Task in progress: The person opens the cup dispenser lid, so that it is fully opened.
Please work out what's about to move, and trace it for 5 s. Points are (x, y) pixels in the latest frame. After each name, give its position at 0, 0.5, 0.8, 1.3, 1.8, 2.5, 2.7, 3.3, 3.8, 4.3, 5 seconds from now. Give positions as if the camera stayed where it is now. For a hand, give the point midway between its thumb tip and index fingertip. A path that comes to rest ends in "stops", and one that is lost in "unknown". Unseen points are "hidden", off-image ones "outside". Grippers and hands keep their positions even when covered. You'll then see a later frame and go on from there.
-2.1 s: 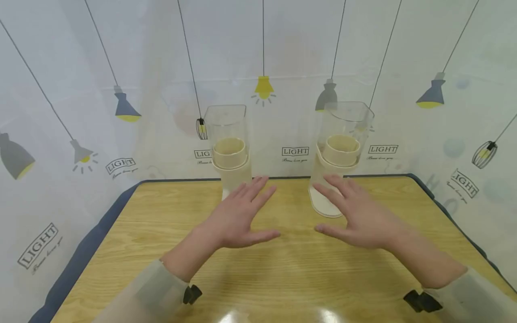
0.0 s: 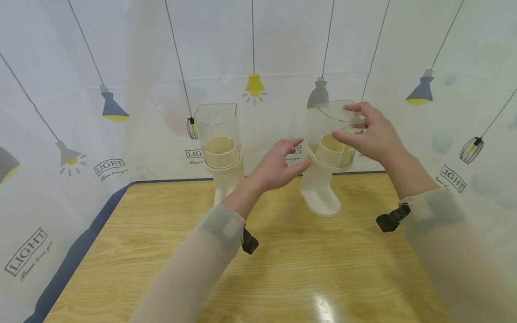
left hand: (304, 151) (312, 148) (317, 148) (323, 150) (325, 151) (323, 154) stops

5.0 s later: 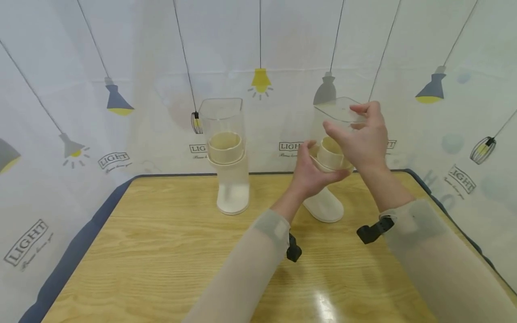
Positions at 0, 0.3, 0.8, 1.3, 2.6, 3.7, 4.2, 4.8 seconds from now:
clear plastic dispenser lid: (338, 131) (337, 131) (337, 128) (344, 120) (417, 138) (406, 169) (401, 178) (399, 179)
left hand: (328, 155) (328, 155) (327, 155) (324, 157) (315, 154) stops
right hand: (336, 117) (338, 115) (339, 112) (349, 106) (421, 119) (409, 151) (403, 162) (401, 164)

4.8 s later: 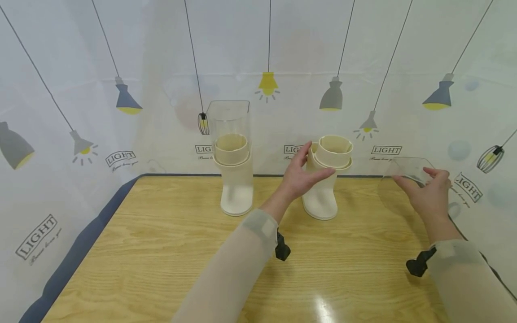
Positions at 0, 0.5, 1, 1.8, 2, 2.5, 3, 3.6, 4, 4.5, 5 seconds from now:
left hand: (319, 155) (316, 155) (307, 157) (280, 181) (266, 184) (231, 172) (212, 146) (223, 147) (227, 152) (229, 151) (237, 155)
right hand: (407, 170) (406, 170) (419, 157) (352, 165) (336, 166) (296, 154) (259, 131) (236, 130) (239, 133) (242, 134) (238, 132)

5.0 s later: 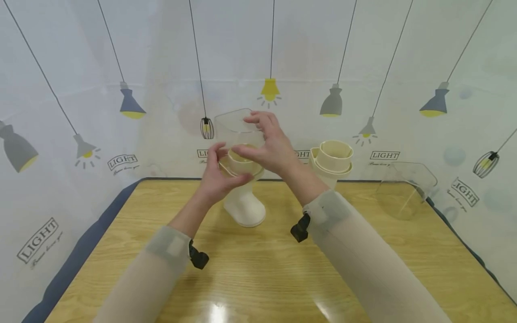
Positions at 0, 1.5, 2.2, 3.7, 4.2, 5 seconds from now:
clear plastic dispenser lid: (240, 140) (238, 138) (236, 136) (253, 113) (302, 113) (413, 138)
right hand: (241, 136) (238, 127) (235, 127) (257, 106) (303, 107) (415, 126)

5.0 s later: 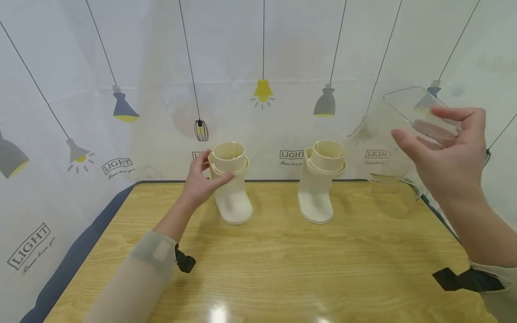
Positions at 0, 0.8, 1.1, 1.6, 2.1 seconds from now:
clear plastic dispenser lid: (404, 136) (436, 198) (427, 214) (424, 221) (421, 222)
right hand: (405, 125) (440, 178) (433, 198) (426, 205) (425, 208)

